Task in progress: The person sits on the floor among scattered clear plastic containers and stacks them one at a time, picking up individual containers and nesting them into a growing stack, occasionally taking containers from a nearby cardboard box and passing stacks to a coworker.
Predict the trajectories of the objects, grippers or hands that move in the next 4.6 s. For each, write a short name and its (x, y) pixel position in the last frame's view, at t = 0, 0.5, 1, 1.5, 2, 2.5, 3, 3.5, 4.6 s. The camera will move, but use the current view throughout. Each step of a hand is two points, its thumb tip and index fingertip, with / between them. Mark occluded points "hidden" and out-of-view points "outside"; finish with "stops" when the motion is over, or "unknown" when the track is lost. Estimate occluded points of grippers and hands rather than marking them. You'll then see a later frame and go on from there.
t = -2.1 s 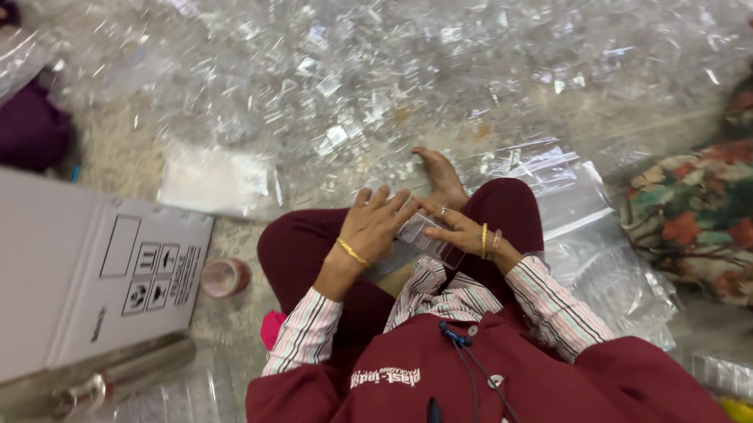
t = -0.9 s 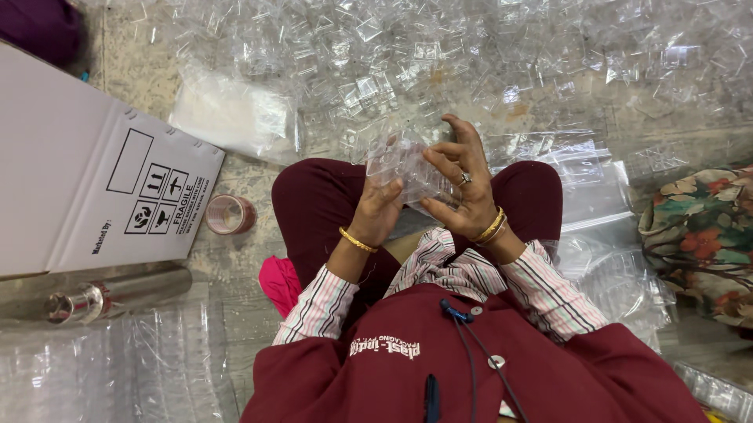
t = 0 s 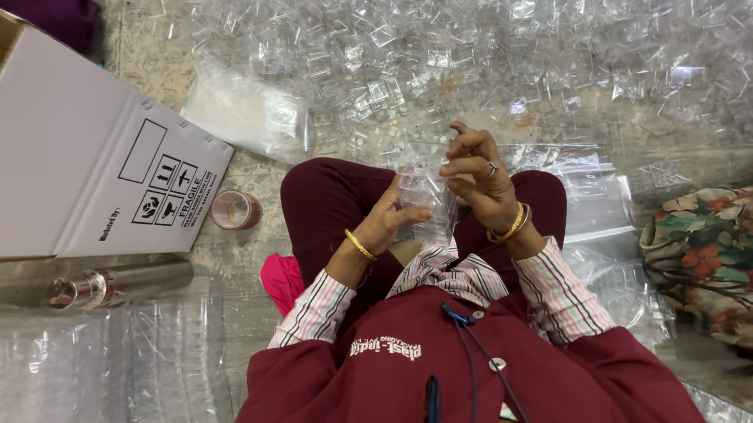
stack of clear plastic containers: (426, 202) (437, 207) (432, 204) (353, 176) (241, 192) (252, 204) stops
left hand: (429, 215)/(428, 170) (439, 229)/(440, 174) (436, 228)/(431, 178) (363, 191)/(352, 161) (264, 193)/(220, 195) (278, 211)/(225, 213) (307, 210)/(282, 194) (318, 213)/(304, 205) (407, 154)/(399, 133)
right hand: (446, 185)/(446, 174) (463, 169)/(462, 168) (451, 192)/(458, 186) (440, 181)/(441, 177) (422, 239)/(423, 229) (418, 240)/(418, 228) (416, 241)/(417, 229) (417, 240)/(416, 228) (439, 190)/(441, 175)

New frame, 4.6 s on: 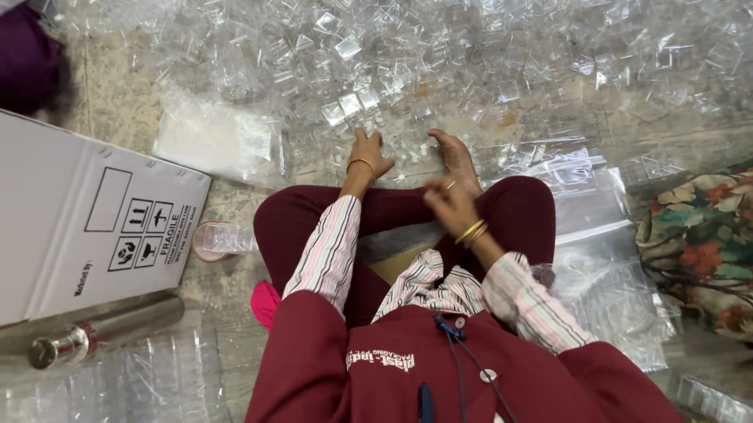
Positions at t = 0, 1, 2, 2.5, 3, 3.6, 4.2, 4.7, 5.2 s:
stack of clear plastic containers: hidden (419, 160) (418, 157) (425, 164) (434, 166) (426, 168) (429, 169) (424, 164) (424, 177)
left hand: (392, 161)/(382, 140) (369, 139)/(371, 105) (420, 159)/(409, 136) (423, 148)/(415, 127) (375, 119)/(359, 101) (396, 119)/(389, 101) (421, 149)/(422, 134) (423, 150)/(420, 133) (413, 150)/(391, 137)
right hand: (426, 198)/(426, 182) (422, 170)/(427, 150) (423, 171)/(446, 134) (442, 156)/(440, 138) (456, 153)/(439, 141) (434, 158)/(430, 141) (432, 163)/(430, 137) (430, 166)/(431, 134) (430, 192)/(432, 158)

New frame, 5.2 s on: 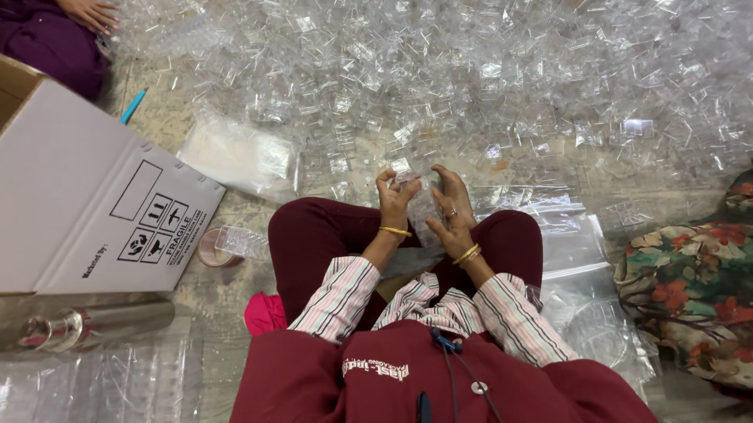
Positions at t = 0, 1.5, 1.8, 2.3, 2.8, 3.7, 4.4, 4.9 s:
stack of clear plastic containers: (242, 243) (236, 222) (241, 212) (311, 232) (320, 260) (411, 262) (412, 283) (421, 293)
stack of clear plastic containers: (424, 209) (431, 234) (404, 243) (386, 262) (414, 254) (441, 249) (436, 276) (455, 290)
clear plastic bag of container stacks: (600, 335) (600, 335) (600, 335) (600, 335) (600, 335) (600, 335) (600, 335) (589, 349)
left hand: (415, 183)/(396, 171) (269, 213)/(214, 221) (261, 228)/(242, 194) (300, 291)/(244, 201) (296, 276)/(266, 221) (397, 308)/(384, 253) (401, 304)/(394, 266) (404, 308)/(397, 271)
right hand: (429, 222)/(432, 191) (445, 251)/(450, 214) (419, 271)/(422, 233) (406, 290)/(408, 249) (429, 269)/(416, 248) (508, 297)/(515, 269) (517, 327)/(510, 276) (559, 301)/(552, 276)

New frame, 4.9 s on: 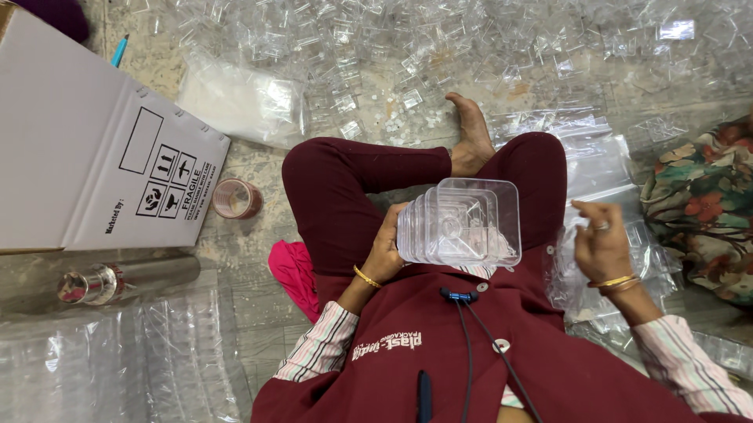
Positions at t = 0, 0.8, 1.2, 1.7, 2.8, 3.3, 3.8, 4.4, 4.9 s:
stack of clear plastic containers: (442, 227) (453, 235) (455, 246) (412, 248) (403, 236) (408, 238) (434, 230) hidden hidden
stack of clear plastic containers: (476, 222) (492, 235) (514, 251) (476, 262) hidden hidden hidden hidden hidden
clear plastic bag of container stacks: (612, 270) (608, 263) (633, 249) (674, 223) (599, 210) (608, 195) (567, 187) (553, 181) (556, 188)
left hand: (425, 244)/(416, 209) (427, 243)/(421, 210) (425, 249)/(423, 214) (373, 252)/(375, 213) (366, 235)/(390, 230) (379, 222)/(410, 230) (423, 204)/(442, 207) (451, 212)/(455, 204) (481, 235)/(456, 163)
right hand: (582, 227)/(576, 201) (628, 207)/(637, 210) (601, 194)/(611, 192) (561, 166)/(562, 157) (451, 188)/(433, 175) (442, 196)/(424, 187) (450, 207)/(431, 198) (438, 225)/(428, 209) (474, 154)/(467, 159)

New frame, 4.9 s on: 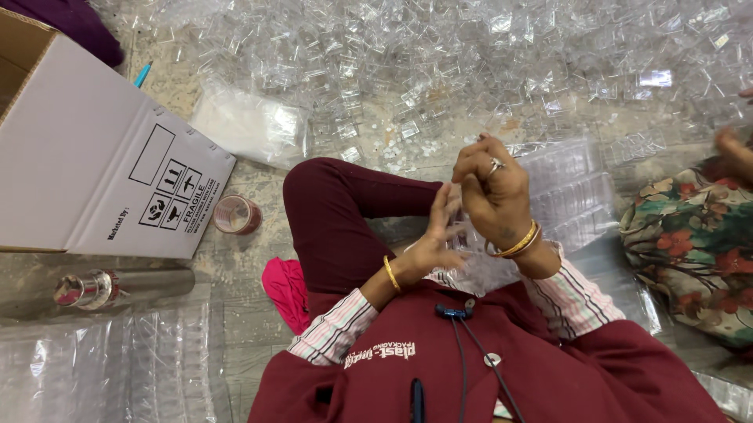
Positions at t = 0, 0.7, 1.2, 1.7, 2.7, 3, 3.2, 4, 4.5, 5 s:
clear plastic bag of container stacks: (535, 211) (415, 216) hidden hidden (45, 414) stops
left hand: (471, 259)/(448, 190) (310, 226)/(298, 198) unknown
right hand: (462, 179)/(455, 183) (427, 246)/(421, 249) (416, 234)/(416, 235) (418, 231)/(420, 230) (432, 226)/(429, 224) (436, 225)/(433, 223) (437, 226)/(433, 224) (435, 225)/(430, 224) (432, 230)/(426, 227) (449, 239)/(443, 235)

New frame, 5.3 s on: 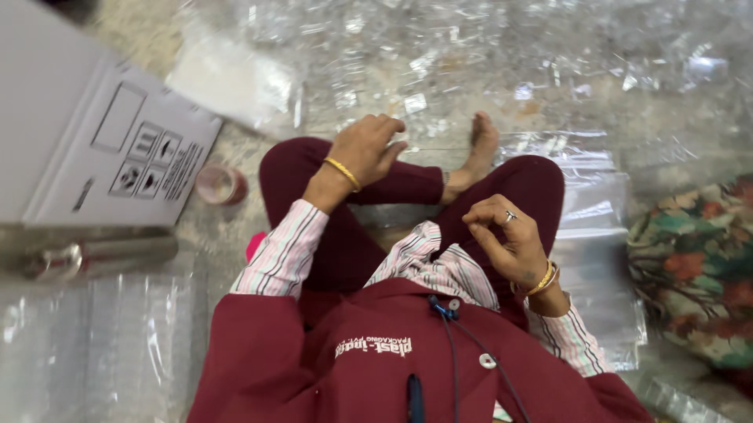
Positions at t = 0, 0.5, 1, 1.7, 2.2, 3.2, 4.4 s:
small clear plastic container: hidden hidden hidden (491, 105) (532, 190) (518, 189) (520, 193)
left hand: (400, 145)/(398, 130) (470, 112)/(473, 80) (523, 181)/(549, 164) (496, 116)/(497, 97) (558, 117)/(564, 90) (515, 166)/(517, 167) (508, 170)/(506, 172)
right hand: (473, 226)/(470, 220) (497, 220)/(497, 214) (486, 233)/(485, 225) (490, 217)/(507, 203) (526, 192)/(546, 175) (501, 197)/(532, 175) (506, 204)/(535, 179)

